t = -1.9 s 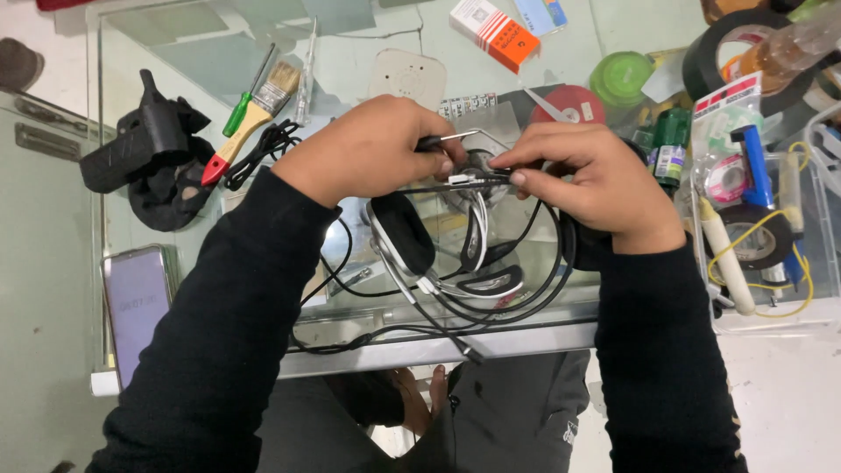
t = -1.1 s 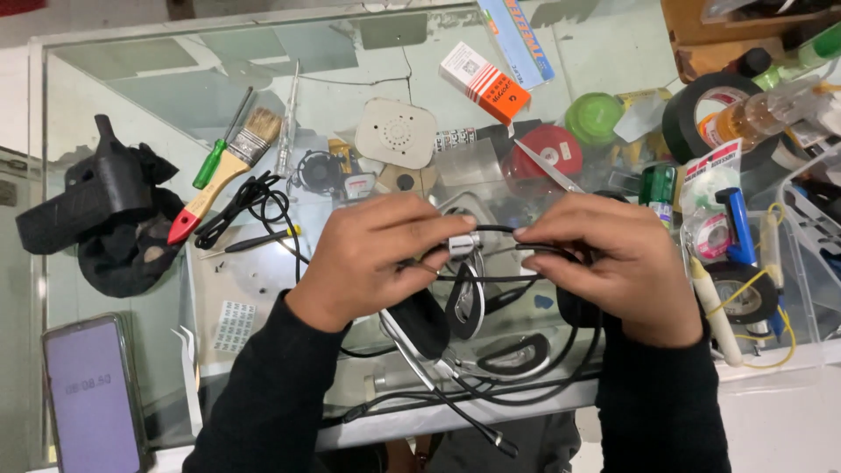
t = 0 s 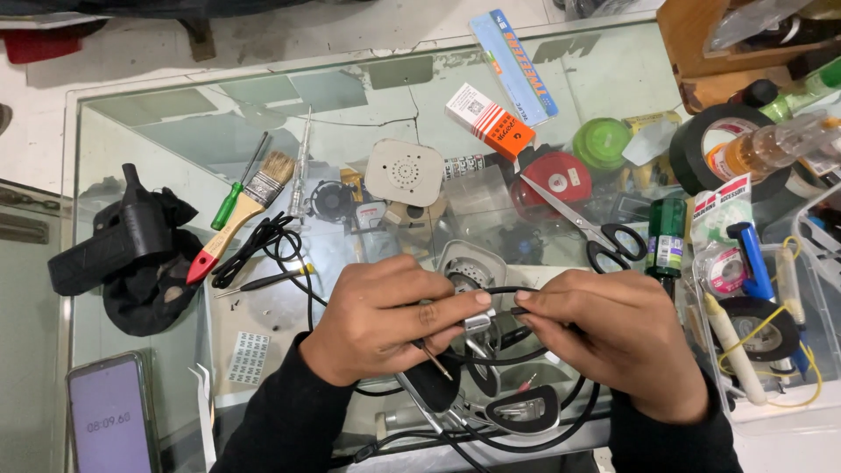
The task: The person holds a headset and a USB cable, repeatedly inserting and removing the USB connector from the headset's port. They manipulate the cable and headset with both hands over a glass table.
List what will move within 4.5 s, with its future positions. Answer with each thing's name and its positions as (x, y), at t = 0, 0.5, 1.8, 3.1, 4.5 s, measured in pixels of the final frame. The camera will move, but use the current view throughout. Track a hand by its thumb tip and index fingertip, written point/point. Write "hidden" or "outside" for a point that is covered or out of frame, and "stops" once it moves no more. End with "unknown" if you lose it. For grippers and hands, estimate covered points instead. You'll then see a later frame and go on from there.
black and silver headset with cable: (484, 355) (481, 358) (480, 360) (477, 345) (464, 360)
small black-handled screwdriver: (422, 346) (425, 357) (424, 342) (437, 331) (430, 288)
left hand: (459, 325)/(483, 299) (461, 330)/(487, 307) (461, 324)/(484, 300) (457, 301)/(450, 282) (443, 292)/(436, 298)
right hand: (525, 319)/(525, 306) (525, 325)/(527, 312) (517, 321)/(512, 304) (474, 291)/(476, 280) (472, 282)/(452, 269)

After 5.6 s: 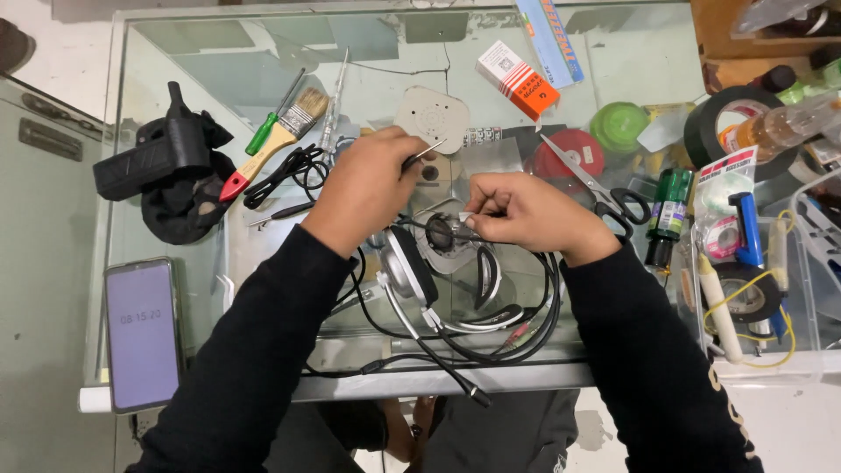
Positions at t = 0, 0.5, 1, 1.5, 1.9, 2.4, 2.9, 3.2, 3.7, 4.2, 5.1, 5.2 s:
black and silver headset with cable: (460, 273) (463, 275) (464, 281) (466, 280) (485, 283) (489, 282) (485, 286) (471, 281) (468, 271) (467, 275) (445, 250) (451, 253)
small black-handled screwdriver: (413, 159) (441, 157) (430, 150) (432, 155) (439, 219) (449, 246) (444, 227) (431, 207) (457, 243) (455, 245) (438, 228) (437, 233)
left hand: (418, 169)/(427, 167) (420, 162)/(420, 166) (413, 160)/(401, 171) (451, 183)/(445, 184) (480, 201)/(487, 199) (480, 209)/(485, 212) (474, 208)/(474, 210) (458, 202)/(452, 198) (449, 259)/(446, 257) (443, 254)/(454, 262) (427, 240)/(441, 256) (437, 239)/(437, 246)
right hand: (470, 225)/(464, 225) (473, 222)/(470, 223) (474, 222)/(472, 223) (477, 217)/(474, 217) (491, 199)/(488, 193) (493, 206)/(488, 201) (488, 210)/(482, 207) (478, 209)/(473, 206) (482, 204)/(479, 202) (481, 205)/(477, 200) (471, 197)/(473, 194) (471, 196)/(473, 194)

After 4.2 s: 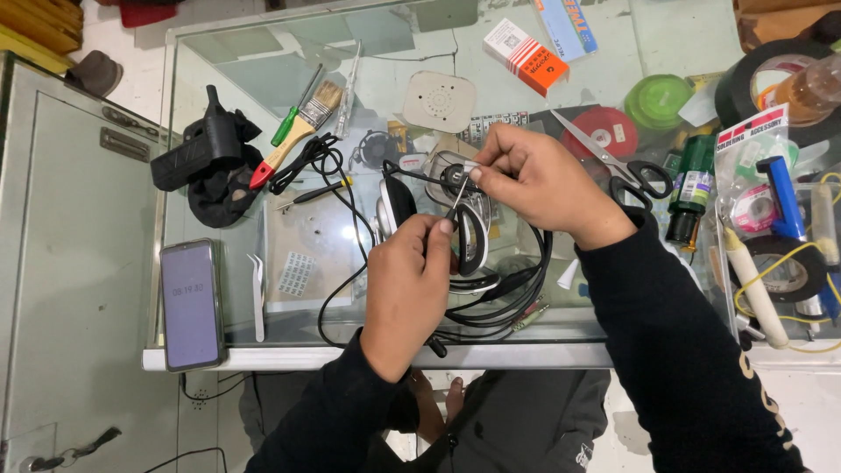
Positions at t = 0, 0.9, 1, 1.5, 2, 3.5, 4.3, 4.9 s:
black and silver headset with cable: (467, 246) (444, 221) (450, 224) (448, 222) (449, 221) (450, 228) stops
small black-handled screwdriver: (451, 214) (433, 198) (432, 203) (434, 196) (435, 196) (429, 205) (434, 193) (435, 196)
left hand: (437, 222)/(452, 232) (423, 210)/(439, 226) (431, 208)/(433, 216) (426, 201)/(430, 224) (421, 196)/(430, 226) (431, 209)/(435, 213) (427, 198)/(441, 217) (444, 196)/(427, 193)
right hand: (478, 175)/(475, 171) (468, 168)/(470, 165) (467, 167)/(469, 165) (466, 166)/(469, 162) (471, 163)/(473, 160) (452, 169)/(449, 166) (454, 168)/(454, 164) (461, 160)/(457, 157)

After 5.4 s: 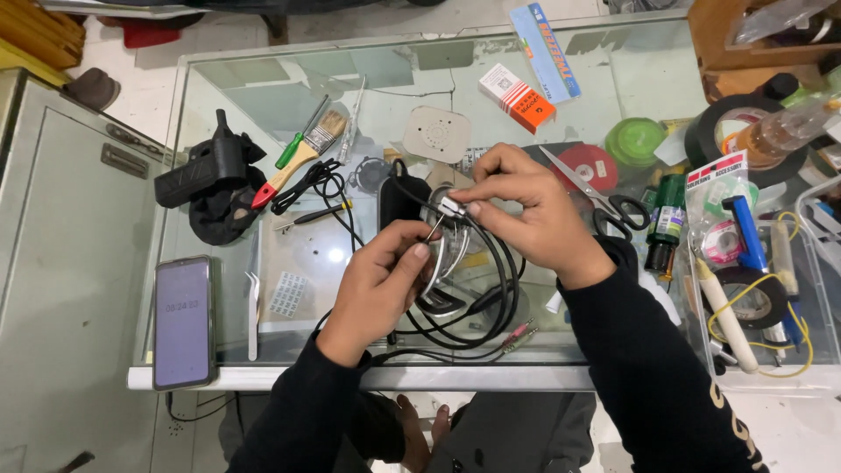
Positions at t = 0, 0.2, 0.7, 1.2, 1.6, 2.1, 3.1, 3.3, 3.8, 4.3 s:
black and silver headset with cable: (449, 260) (456, 273) (474, 274) (484, 264) (493, 277) (490, 276) (506, 267) (504, 278) (495, 271) (508, 263)
small black-handled screwdriver: (423, 243) (433, 250) (452, 265) (466, 269) (481, 303) (476, 300) (492, 263) (494, 270) (485, 271) (482, 271)
left hand: (419, 246)/(439, 236) (429, 248)/(449, 244) (453, 264)/(471, 263) (462, 270)/(453, 290) (479, 293)/(452, 324) (475, 305)/(471, 319) (476, 258)/(482, 276) (491, 258)/(482, 306) (485, 283)/(467, 290) (475, 261)/(447, 288)
right hand: (473, 202)/(457, 199) (468, 218)/(478, 227) (517, 169)/(497, 239) (535, 166)/(454, 199) (510, 192)/(468, 278) (492, 191)/(482, 271) (598, 146)/(503, 199) (598, 150)/(505, 216) (555, 163)/(493, 236) (579, 164)/(501, 230)

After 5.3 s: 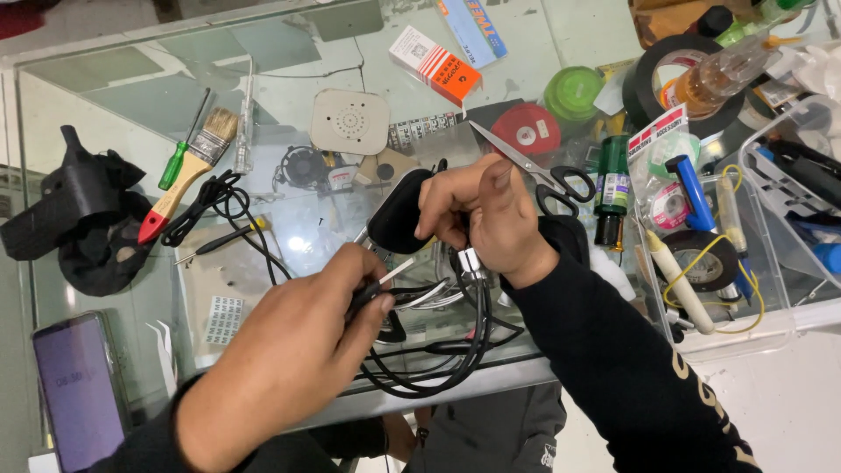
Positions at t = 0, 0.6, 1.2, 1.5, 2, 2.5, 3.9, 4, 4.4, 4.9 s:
black and silver headset with cable: (434, 282) (413, 280) (410, 280) (407, 279) (405, 272) (402, 275) (456, 248) (448, 254) (404, 238) (417, 232)
small black-handled screwdriver: (372, 288) (479, 350) (499, 351) (494, 343) (496, 349) (500, 353) (425, 244) (432, 245) (445, 255) (442, 250)
left hand: (395, 313)/(384, 299) (490, 348)/(467, 354) (503, 344)/(477, 354) (495, 339)/(471, 351) (494, 356)/(483, 343) (501, 343)/(474, 353) (418, 243)/(412, 259) (423, 241)/(410, 269) (441, 247)/(417, 295) (433, 242)/(415, 280)
right hand: (498, 167)/(420, 235) (514, 164)/(426, 234) (518, 165)/(437, 243) (518, 169)/(442, 242) (524, 197)/(443, 246) (497, 221)/(441, 251) (589, 142)/(482, 152) (572, 147)/(480, 159) (494, 181)/(447, 171) (510, 165)/(468, 162)

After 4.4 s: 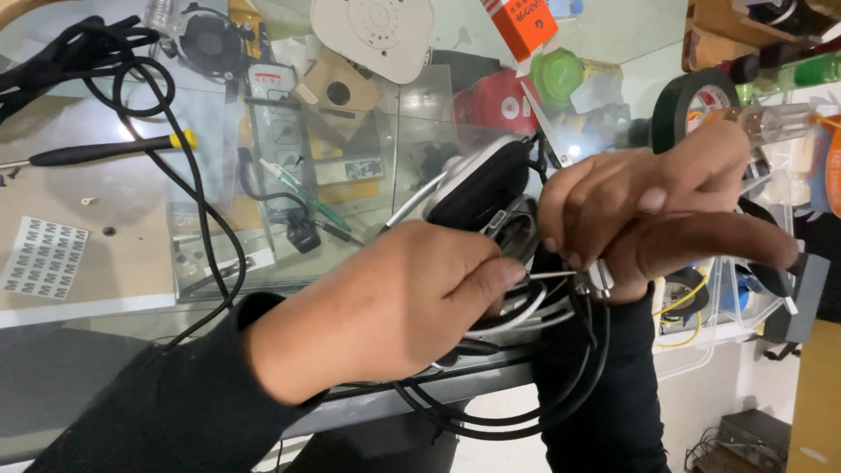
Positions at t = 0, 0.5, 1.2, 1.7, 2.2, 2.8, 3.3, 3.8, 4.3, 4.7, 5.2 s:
black and silver headset with cable: (522, 263) (537, 257) (524, 244) (519, 243) (522, 243) (520, 243) (515, 244) (520, 231) (550, 240) (564, 250) (614, 263)
small black-handled screwdriver: (523, 277) (528, 273) (514, 264) (517, 259) (521, 260) (510, 261) (503, 260) (498, 241) (553, 380) (558, 392) hidden
left hand: (518, 264)/(469, 318) (519, 260)/(474, 301) (517, 281)/(495, 271) (509, 262)/(487, 293) (513, 254)/(469, 294) (521, 261)/(478, 284) (521, 269)/(485, 278) (481, 247)/(469, 239) (599, 353)/(596, 301) (577, 327)/(603, 314) (566, 237)/(606, 226)
right hand: (768, 252)/(657, 200) (793, 235)/(665, 189) (764, 223)/(654, 178) (748, 224)/(665, 174) (665, 229)/(775, 198) (727, 209)/(640, 168) (722, 210)/(638, 166) (735, 194)/(628, 143) (808, 148)/(622, 146) (801, 127)/(624, 145) (765, 210)/(621, 129)

